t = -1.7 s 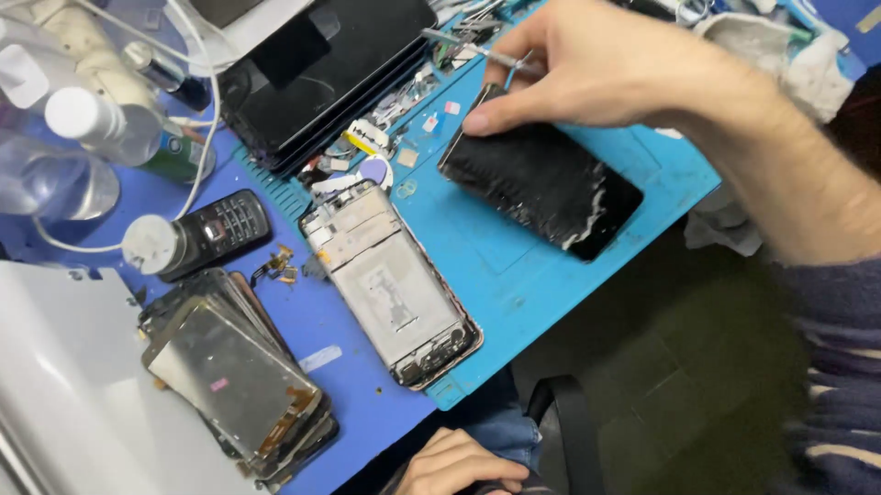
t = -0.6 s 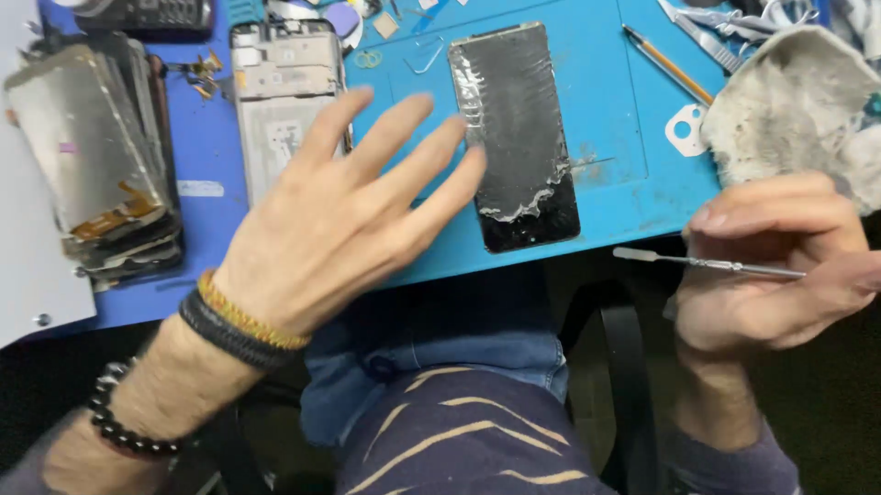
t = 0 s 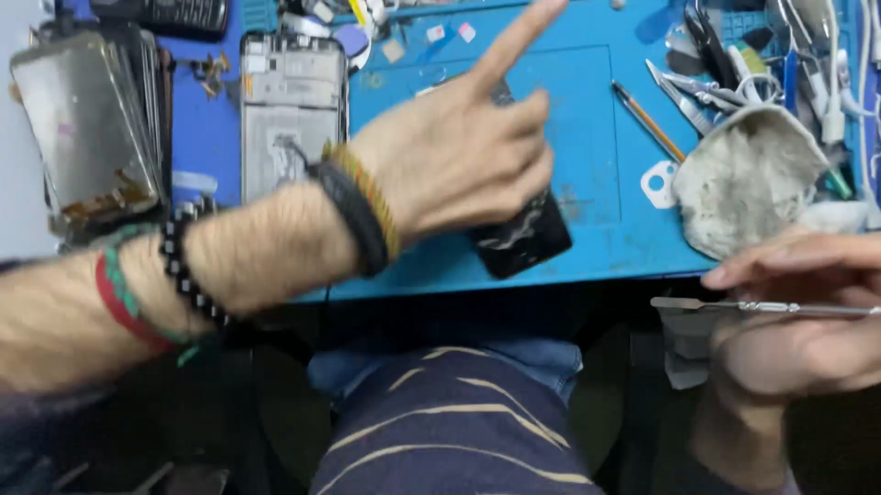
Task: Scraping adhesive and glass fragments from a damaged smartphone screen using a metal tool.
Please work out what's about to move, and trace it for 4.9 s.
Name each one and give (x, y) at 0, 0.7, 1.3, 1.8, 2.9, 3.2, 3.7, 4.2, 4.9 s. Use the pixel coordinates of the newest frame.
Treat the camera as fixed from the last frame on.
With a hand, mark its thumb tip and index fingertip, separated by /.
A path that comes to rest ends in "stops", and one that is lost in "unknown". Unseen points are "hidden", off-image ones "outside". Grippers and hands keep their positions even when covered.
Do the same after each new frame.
cracked black smartphone screen: (501, 179) (496, 206) (484, 195) (479, 193) (485, 199) (486, 197) (486, 195) (491, 197) (507, 224)
thin metal scraping tool: (785, 307) (744, 273) (698, 259) (668, 255) (684, 269) (679, 269) (692, 266) (699, 261) (706, 280)
left hand: (468, 180)/(526, 140) (457, 247)/(511, 121) (506, 273)/(517, 249) (501, 260)/(512, 243) (500, 258)/(503, 243) (497, 256)/(503, 241) (501, 255)/(504, 240) (501, 260)/(506, 245) (514, 288)/(519, 261)
right hand: outside/(776, 280) (782, 284)/(747, 271) (639, 245)/(674, 248) (619, 232)/(656, 234) (631, 234)/(650, 249) (625, 240)/(654, 243) (632, 235)/(661, 247) (638, 237)/(670, 246) (642, 256)/(672, 265)

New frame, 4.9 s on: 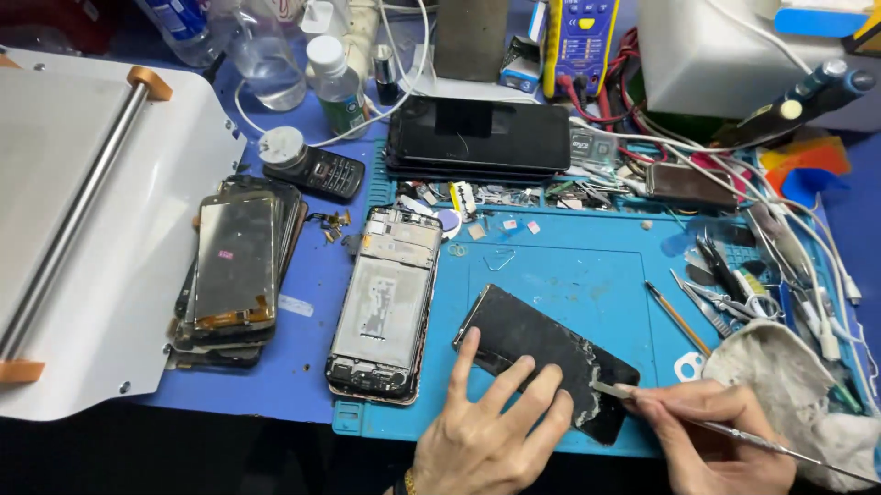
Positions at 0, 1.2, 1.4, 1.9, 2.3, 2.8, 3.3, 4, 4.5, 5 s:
cracked black smartphone screen: (548, 363) (549, 336) (551, 336) (556, 343) (554, 345) (556, 341) (558, 336) (553, 330) (547, 346) (579, 392)
thin metal scraping tool: (716, 429) outside outside outside outside outside outside outside (873, 329) (827, 451)
left hand: (555, 423)/(559, 398) (560, 391)/(560, 380) (570, 392)/(566, 378) (575, 395)/(574, 376) (556, 397)/(559, 389) (565, 392)/(556, 386) (558, 394)/(559, 385) (555, 404)/(552, 390) (563, 451)/(566, 393) (558, 440)/(572, 337)
right hand: (657, 400)/(685, 412) outside outside outside outside outside outside outside (837, 305)/(772, 319) outside/(776, 432)

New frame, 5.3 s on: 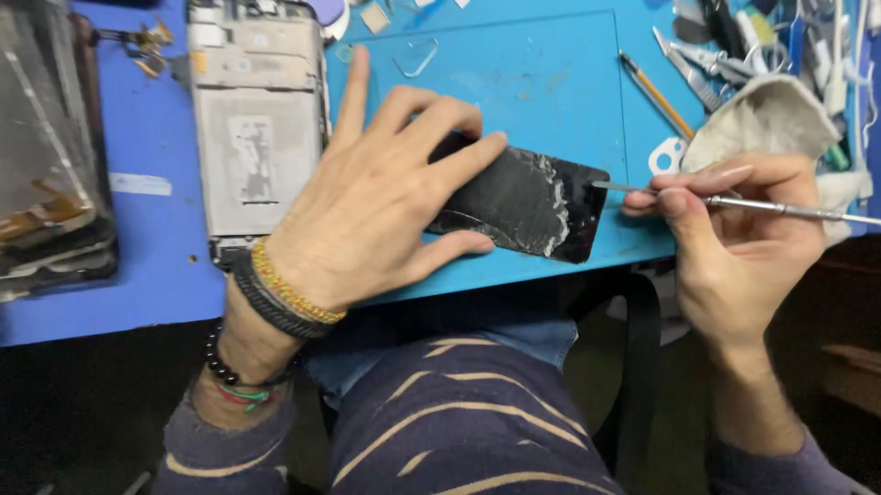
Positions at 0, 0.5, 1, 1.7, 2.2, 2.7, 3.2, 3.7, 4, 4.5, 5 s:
cracked black smartphone screen: (504, 194) (508, 171) (501, 169) (493, 176) stops
thin metal scraping tool: (743, 203) (716, 214) (708, 219) (686, 219) (694, 226) (698, 226) (690, 224) (688, 221) (689, 226) (693, 233) (694, 245)
left hand: (486, 248)/(495, 136) (484, 228)/(492, 119) (495, 218)/(505, 124) (480, 229)/(495, 120) (479, 230)/(507, 117) (482, 235)/(506, 134) (483, 231)/(506, 131) (481, 229)/(502, 129) (479, 226)/(505, 116) (479, 227)/(505, 130) (479, 228)/(507, 133)
right hand: (673, 181)/(717, 171) (657, 196)/(699, 201) (648, 199)/(692, 205) (624, 199)/(667, 196) (627, 203)/(671, 209) (628, 202)/(674, 209) (628, 204)/(669, 213) (626, 200)/(669, 207) (622, 201)/(670, 208) (627, 206)/(659, 215) (626, 217)/(669, 225)

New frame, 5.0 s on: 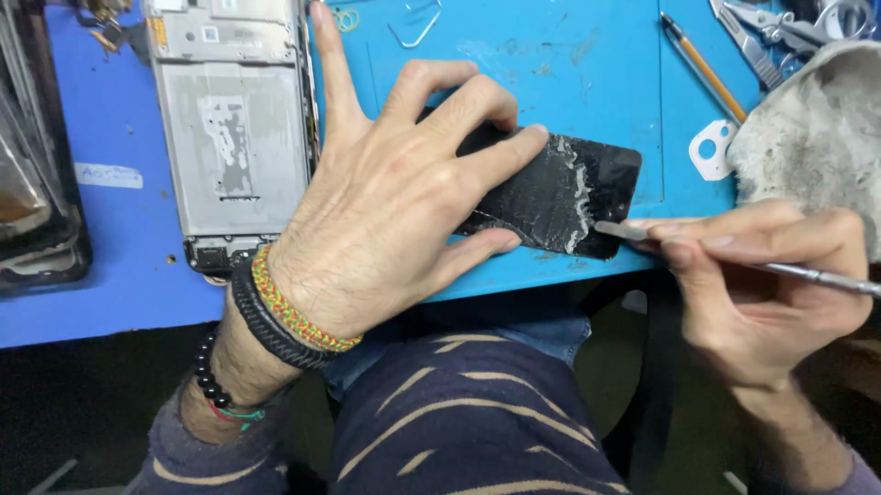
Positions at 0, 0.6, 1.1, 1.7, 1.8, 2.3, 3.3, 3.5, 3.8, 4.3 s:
thin metal scraping tool: (757, 265) (740, 258) (740, 256) (757, 258) (745, 258) (743, 256) (742, 255) (746, 263) (743, 252) (743, 247)
right hand: (674, 227)/(727, 239) (656, 227)/(714, 236) (653, 224)/(712, 235) (671, 222)/(717, 238) (663, 215)/(722, 230) (655, 218)/(718, 226) (655, 217)/(718, 235) (662, 216)/(724, 231) (659, 215)/(719, 231) (654, 216)/(715, 233)

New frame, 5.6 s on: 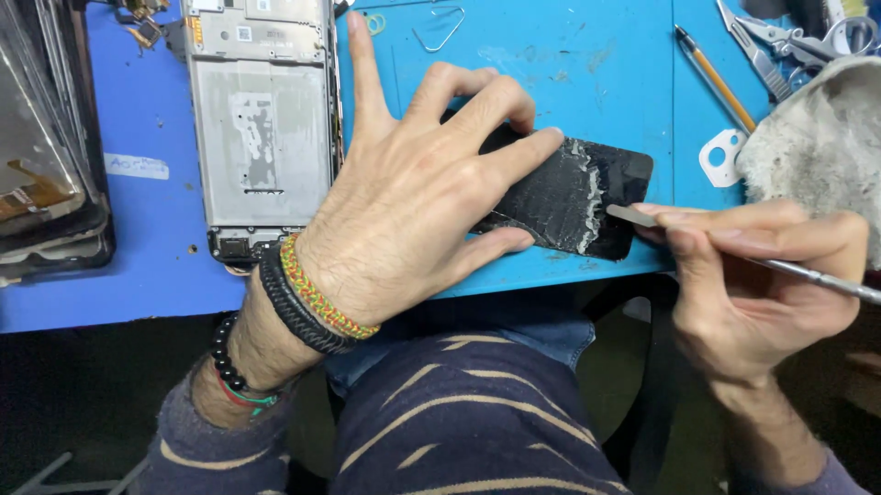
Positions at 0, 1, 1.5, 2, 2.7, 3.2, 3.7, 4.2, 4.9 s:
thin metal scraping tool: (764, 261) (763, 271) (760, 276) (759, 288) (766, 275) (766, 277) (768, 273) (764, 265) (760, 274)
right hand: (674, 217)/(735, 239) (670, 224)/(735, 238) (671, 230)/(733, 247) (669, 236)/(731, 254) (676, 230)/(740, 246) (674, 228)/(733, 249) (675, 224)/(738, 235) (677, 220)/(733, 241) (673, 229)/(737, 240)

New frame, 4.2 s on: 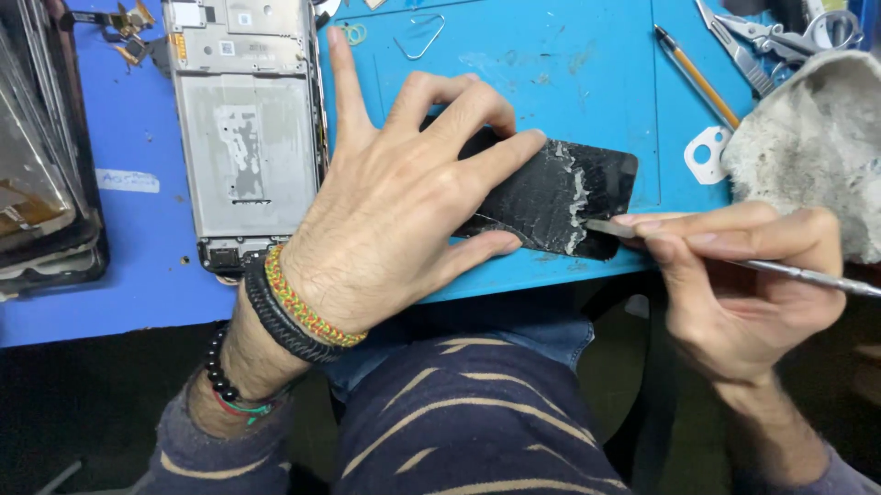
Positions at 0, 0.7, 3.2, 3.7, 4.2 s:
left hand: (508, 251)/(538, 142) (509, 255)/(539, 148) (517, 260)/(516, 161) stops

